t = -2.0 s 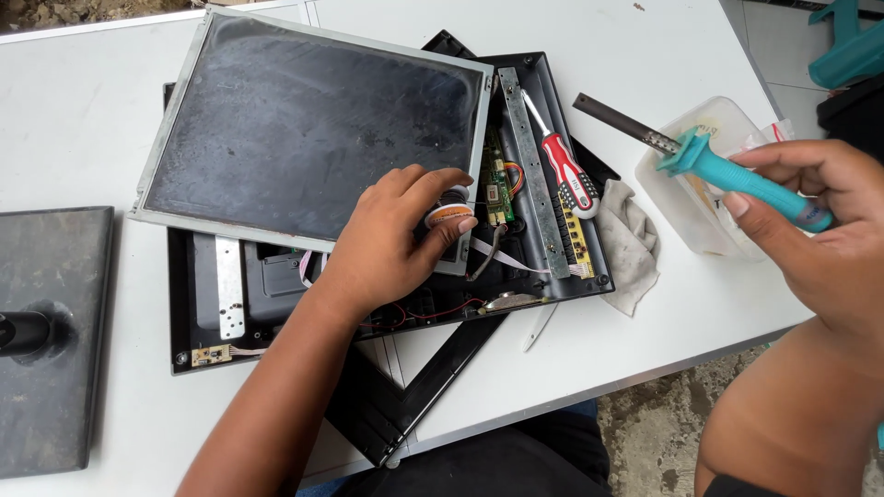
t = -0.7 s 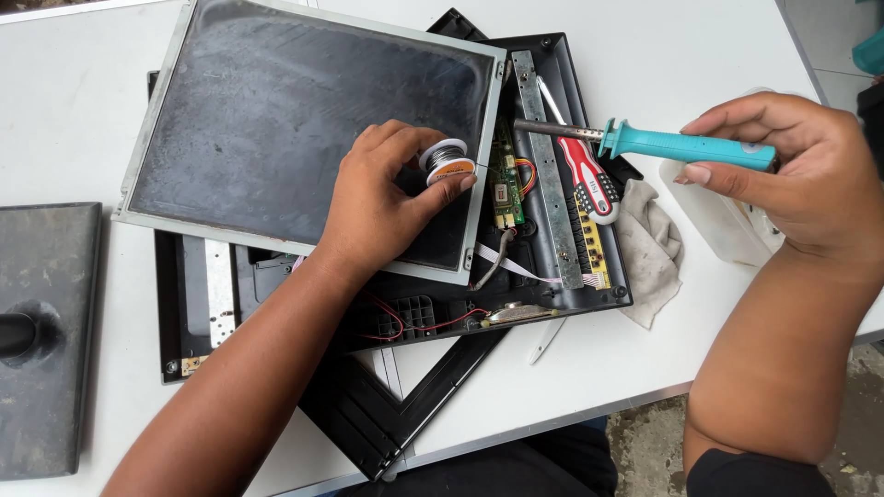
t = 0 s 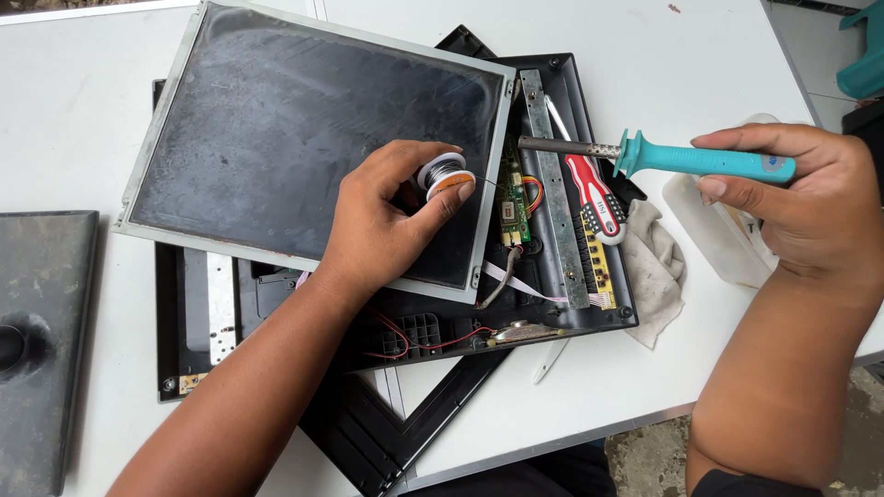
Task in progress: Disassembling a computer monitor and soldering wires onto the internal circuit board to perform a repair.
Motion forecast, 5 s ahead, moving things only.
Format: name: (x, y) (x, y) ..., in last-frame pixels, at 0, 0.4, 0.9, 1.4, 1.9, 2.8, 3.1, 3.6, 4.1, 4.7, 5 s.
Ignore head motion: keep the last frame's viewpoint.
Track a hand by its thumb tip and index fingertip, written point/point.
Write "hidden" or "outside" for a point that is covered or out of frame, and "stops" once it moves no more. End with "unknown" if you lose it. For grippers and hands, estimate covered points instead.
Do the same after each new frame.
teal-handled soldering iron: (655, 157) (646, 176) (623, 187) (618, 194) (621, 181) (679, 196) (673, 198) (655, 204) (636, 204) (641, 209) (652, 201)
spool of solder wire: (445, 178) (448, 181) (452, 186) (453, 189) (451, 184) (477, 234) (483, 236) (487, 234) (488, 236) (422, 237) (309, 310)
left hand: (466, 184)/(461, 159) (468, 191)/(461, 166) (471, 196)/(465, 170) (472, 199)/(466, 174) (471, 197)/(465, 170) (498, 253)/(494, 225) (501, 252)/(498, 222) (505, 251)/(502, 216) (505, 254)/(503, 220) (438, 261)/(440, 222) (317, 329)/(323, 302)
right hand: (697, 185)/(704, 138) (684, 186)/(687, 156) (658, 198)/(659, 170) (652, 215)/(656, 169) (680, 185)/(670, 153) (758, 140)/(753, 149) (740, 156)/(747, 156) (712, 168)/(723, 167) (683, 184)/(692, 175) (715, 186)/(720, 175) (747, 178)/(732, 174)

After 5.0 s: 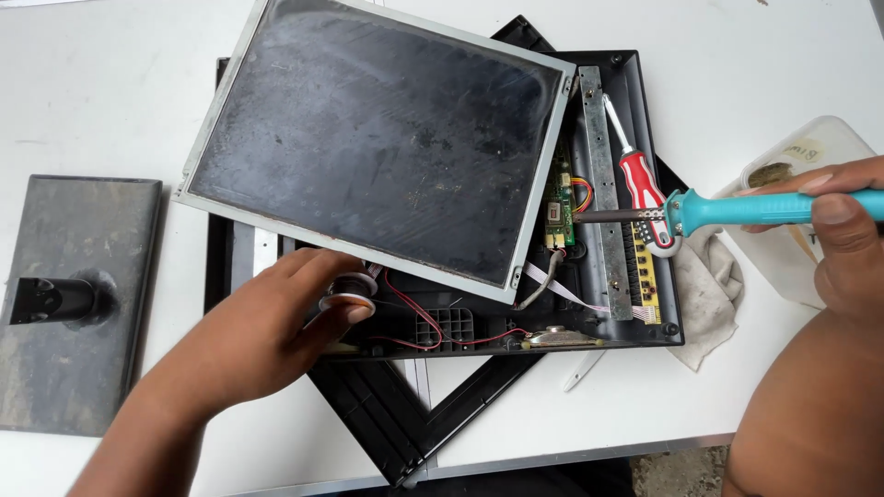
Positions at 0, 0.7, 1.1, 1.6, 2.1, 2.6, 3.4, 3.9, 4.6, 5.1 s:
teal-handled soldering iron: (716, 211) (706, 210) (723, 206) (736, 203) (735, 199) (731, 205) (728, 192) (718, 218) (705, 253) (754, 284)
spool of solder wire: (349, 291) (392, 347) (405, 347) (413, 337) (436, 331) (439, 332) (370, 321) (286, 339) (487, 355) (669, 341)
metal-framed LCD panel: (378, 137) (387, 131) (390, 118) (392, 109) (390, 107) (388, 118) (380, 126) stops
left hand: (355, 311)/(363, 285) (398, 373)/(396, 341) (405, 366)/(413, 338) (386, 334)/(419, 325) (401, 323)/(432, 324) (410, 333)/(436, 323) (354, 336)/(375, 305) (310, 356)/(281, 322) (485, 379)/(509, 328) (668, 372)/(695, 332)
right hand: (833, 195)/(813, 189) (783, 191)/(795, 185) (809, 190)/(822, 185) (835, 184)/(843, 176) (853, 179)/(829, 179) (837, 173)/(820, 186) (825, 158)/(811, 175) unknown

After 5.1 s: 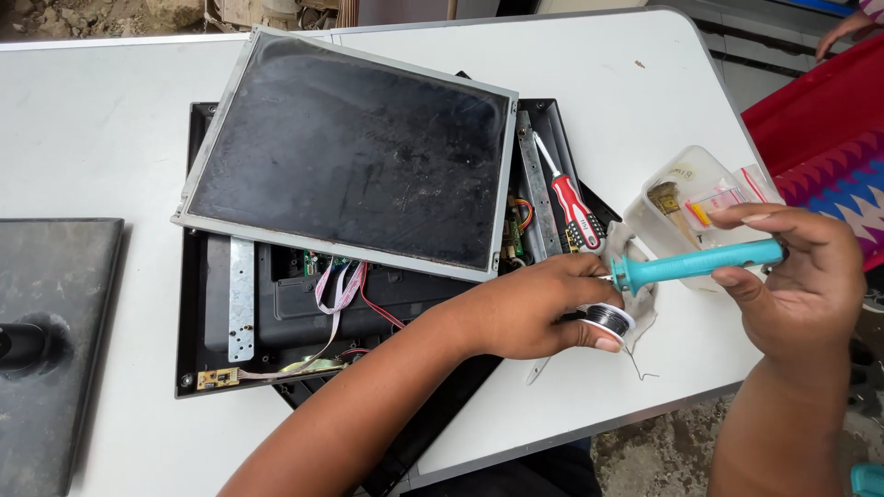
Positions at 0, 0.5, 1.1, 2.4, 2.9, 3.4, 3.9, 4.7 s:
teal-handled soldering iron: (662, 269) (575, 321) (539, 249) (502, 256) (546, 221) (573, 203) (581, 201) (543, 232)
spool of solder wire: (606, 322) (508, 361) (307, 269) (324, 250) (328, 258) (365, 286) (391, 320) (390, 315)
left hand: (608, 346)/(624, 311) (511, 382)/(526, 341) (309, 287)/(319, 253) (319, 254)/(318, 224) (335, 259)/(326, 228) (377, 298)/(378, 269) (404, 337)/(408, 310) (401, 335)/(405, 306)
right hand: (712, 275)/(759, 229) (584, 358)/(554, 263) (533, 279)/(515, 226) (483, 282)/(484, 269) (514, 258)/(529, 243) (537, 240)/(562, 217) (538, 225)/(567, 217) (510, 252)/(534, 248)

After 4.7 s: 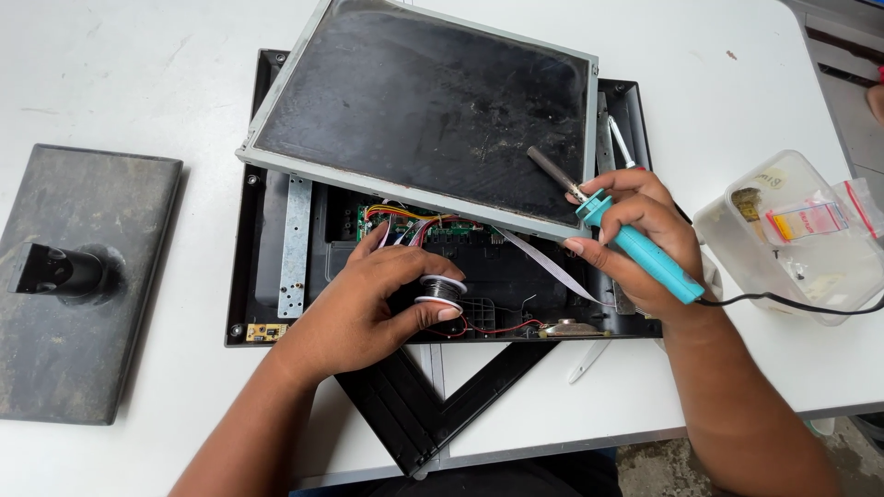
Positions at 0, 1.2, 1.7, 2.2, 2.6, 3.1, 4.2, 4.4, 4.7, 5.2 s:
teal-handled soldering iron: (613, 226) (662, 231) (570, 242) (593, 231) (545, 266) (592, 227) (521, 253) (486, 252) (466, 253) (445, 241)
spool of solder wire: (441, 293) (406, 264) (440, 275) (431, 256) (415, 240) (344, 222) (248, 224) (263, 219) (272, 221) (254, 218)
left hand: (450, 314)/(456, 285) (415, 285)/(411, 250) (448, 292)/(437, 269) (436, 269)/(428, 244) (407, 244)/(402, 225) (338, 234)/(313, 206) (261, 237)/(236, 208) (280, 235)/(255, 204) (287, 237)/(265, 203) (264, 233)/(245, 203)
right hand: (572, 243)/(601, 242) (656, 239)/(635, 191) (509, 250)/(509, 234) (530, 235)/(542, 244) (486, 268)/(498, 277) (538, 235)/(543, 230) (514, 251)/(526, 239) (477, 251)/(486, 246) (452, 275)/(460, 253) (439, 260)/(436, 240)

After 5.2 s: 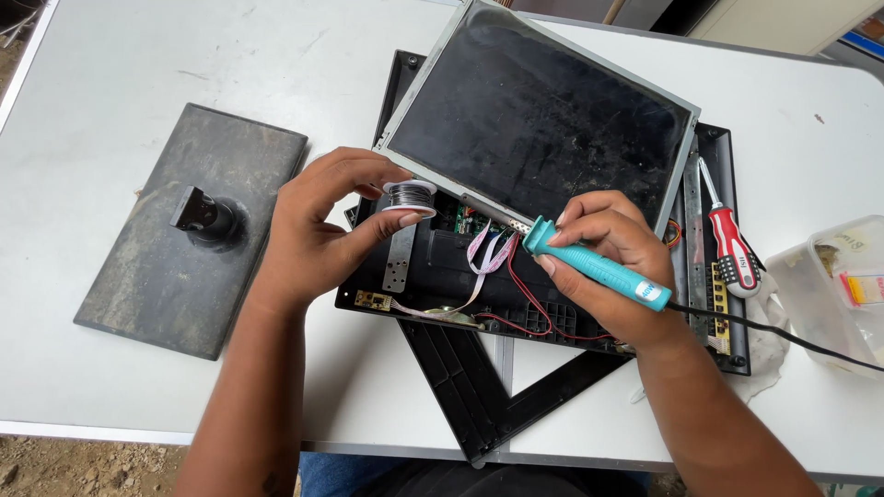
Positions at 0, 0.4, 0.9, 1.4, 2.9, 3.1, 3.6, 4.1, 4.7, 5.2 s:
teal-handled soldering iron: (559, 247) (551, 254) (542, 280) (553, 285) (529, 258) (531, 259) (545, 247) (549, 247) (537, 242) (531, 244)
spool of solder wire: (409, 199) (402, 212) (407, 225) (414, 226) (428, 241) (429, 243) (431, 243) (431, 241) (431, 240) (426, 234)
left hand: (414, 213)/(405, 184) (407, 226)/(394, 196) (411, 238)/(399, 207) (419, 240)/(405, 210) (436, 252)/(430, 230) (438, 253)/(431, 229) (437, 253)/(431, 229) (436, 252)/(428, 227) (437, 251)/(429, 225) (429, 246)/(418, 219)
right hand: (550, 264)/(553, 245) (552, 275)/(577, 260) (548, 293)/(570, 285) (566, 285)/(581, 292) (539, 237)/(559, 273) (540, 233)/(561, 269) (553, 218)/(570, 254) (558, 216)/(575, 251) (542, 212)/(565, 244) (528, 214)/(552, 246)

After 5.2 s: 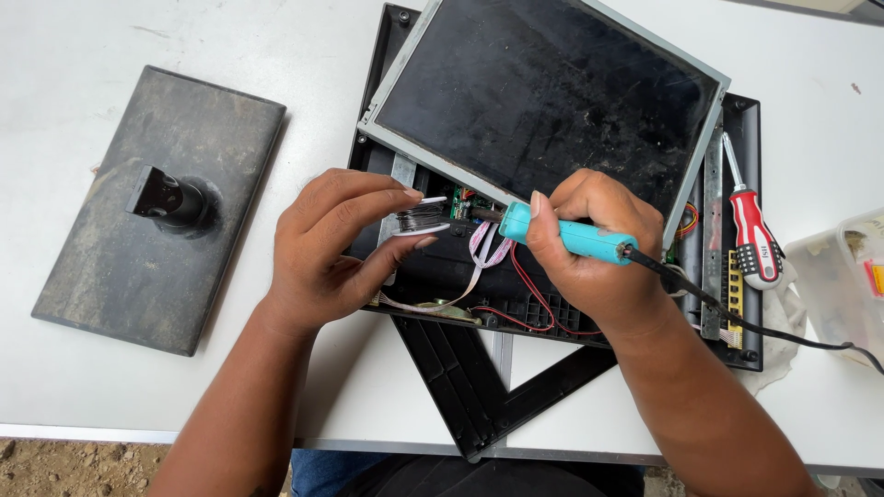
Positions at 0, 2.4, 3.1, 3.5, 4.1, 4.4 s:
teal-handled soldering iron: (539, 228) hidden (679, 256) (701, 234) (765, 198) (784, 206)
spool of solder wire: (421, 217) (367, 181) (383, 193) (391, 201) (410, 216) (421, 229)
metal-framed LCD panel: (547, 108) (547, 108) (544, 118) (547, 110) (574, 96) (572, 103)
left hand: (425, 230)/(412, 200) (370, 196)/(343, 161) (389, 202)/(373, 173) (402, 215)/(385, 184) (419, 230)/(408, 198) (430, 244)/(423, 210)

